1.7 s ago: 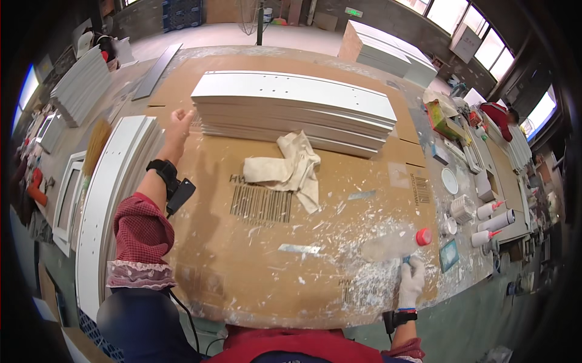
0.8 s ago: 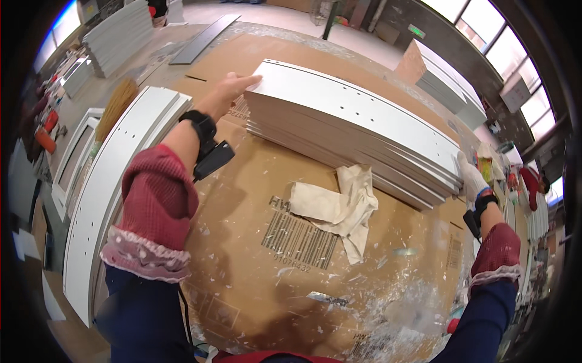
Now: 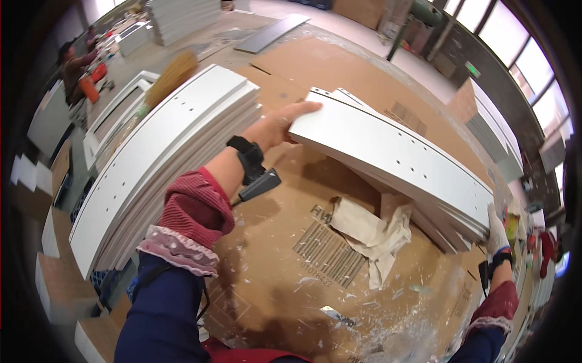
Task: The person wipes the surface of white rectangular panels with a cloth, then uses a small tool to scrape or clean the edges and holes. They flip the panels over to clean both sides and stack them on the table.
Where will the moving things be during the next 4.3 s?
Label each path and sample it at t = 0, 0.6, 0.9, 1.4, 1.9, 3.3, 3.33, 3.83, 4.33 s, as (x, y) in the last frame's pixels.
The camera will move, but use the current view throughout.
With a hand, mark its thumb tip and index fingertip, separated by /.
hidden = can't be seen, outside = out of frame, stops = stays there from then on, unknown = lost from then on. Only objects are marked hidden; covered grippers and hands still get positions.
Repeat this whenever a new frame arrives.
white grooved panel: (400, 156) (388, 242) (310, 296) (217, 318) (240, 303) (236, 311) (235, 313) (209, 330) (205, 334)
bunch of white panels: (391, 180) (338, 199) (263, 261) (158, 323) (200, 285) (198, 287) (196, 288) (188, 298) (187, 297)
metal scraper blade: (338, 317) (338, 317) (338, 317) (338, 317) (338, 317) (342, 292) (341, 284) (201, 292) (182, 299)
left hand: (318, 107)/(318, 118) (276, 252)/(286, 227) (191, 318)/(200, 288) (148, 354)/(158, 354) (159, 343)/(161, 324) (184, 356)/(181, 351) (183, 356)/(181, 352) (190, 362)/(188, 357) (192, 361)/(191, 357)
right hand: (492, 202)/(481, 211) (493, 208)/(480, 212) (468, 217)/(455, 224) (278, 291)/(294, 290) (367, 212)/(376, 207) (340, 310)/(345, 303) (342, 302)/(347, 295) (210, 304)/(210, 300) (191, 312)/(191, 308)

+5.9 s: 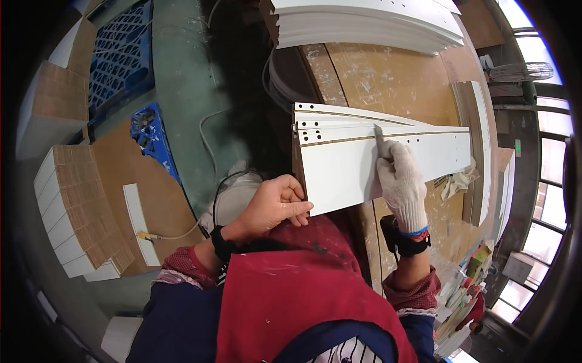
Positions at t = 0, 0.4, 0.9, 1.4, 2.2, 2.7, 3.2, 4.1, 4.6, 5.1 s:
white grooved panel: (373, 169) (372, 168) (403, 157) (367, 169) (402, 160) (395, 162) (391, 161) (386, 159) (370, 155) (360, 149)
bunch of white panels: (353, 123) (352, 123) (353, 123) (349, 122) (362, 120) (361, 122) (358, 122) (376, 125) (387, 125) (387, 125)
metal scraper blade: (380, 138) (384, 131) (381, 130) (378, 129) hidden hidden hidden (428, 126) hidden hidden
left hand: (310, 204)/(303, 200) (311, 205)/(304, 199) (310, 206)/(303, 200) (309, 206)/(303, 200) (307, 206)/(303, 197) (306, 200)/(302, 190) (304, 208)/(303, 197) (298, 202)/(288, 186) (265, 201)/(257, 178) (255, 197)/(246, 171)
right hand: (377, 158)/(377, 152) (384, 143)/(387, 134) (357, 151)/(356, 142) (370, 140)/(370, 132) (346, 151)/(346, 140) (294, 167)/(291, 158) (315, 162)/(313, 150) (431, 134)/(428, 129) (472, 153)/(473, 153) (468, 169)/(468, 166)

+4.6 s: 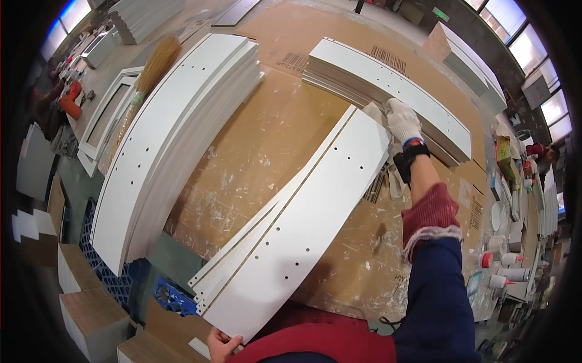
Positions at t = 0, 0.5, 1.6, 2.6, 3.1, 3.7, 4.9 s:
white grooved panel: (296, 227) (290, 223) (286, 257) (278, 239) (286, 232) (282, 265) (268, 277)
metal scraper blade: hidden hidden (416, 137) (298, 179) (338, 120) hidden (255, 352)
left hand: (236, 336)/(225, 321) (231, 335)/(221, 317) (240, 344)/(215, 323) (221, 334)/(222, 322) (237, 344)/(228, 323) (210, 332)/(233, 317) (208, 329)/(236, 311)
right hand: (386, 109)/(388, 107) (395, 134)/(393, 129) (416, 130)/(412, 133) (312, 184)/(306, 176) (348, 127)/(344, 122) (343, 104)/(345, 97) (276, 348)/(266, 346)

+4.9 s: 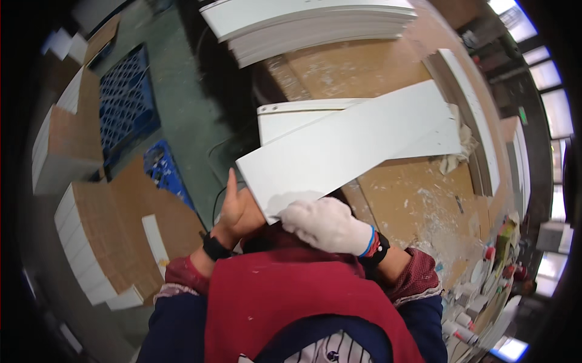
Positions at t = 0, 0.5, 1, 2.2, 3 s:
white grooved panel: (350, 145) (353, 128) (355, 150) (347, 152) (346, 159)
metal scraper blade: (277, 217) (413, 199) stops
left hand: (233, 168)/(280, 167) (250, 185)/(251, 164) (223, 164)/(225, 146) (225, 185)/(229, 171) (228, 193)/(230, 174)
right hand: (302, 225)/(294, 218) (422, 189)/(422, 191) (437, 176)/(435, 174) (431, 270)/(434, 269) (453, 111)/(454, 111)

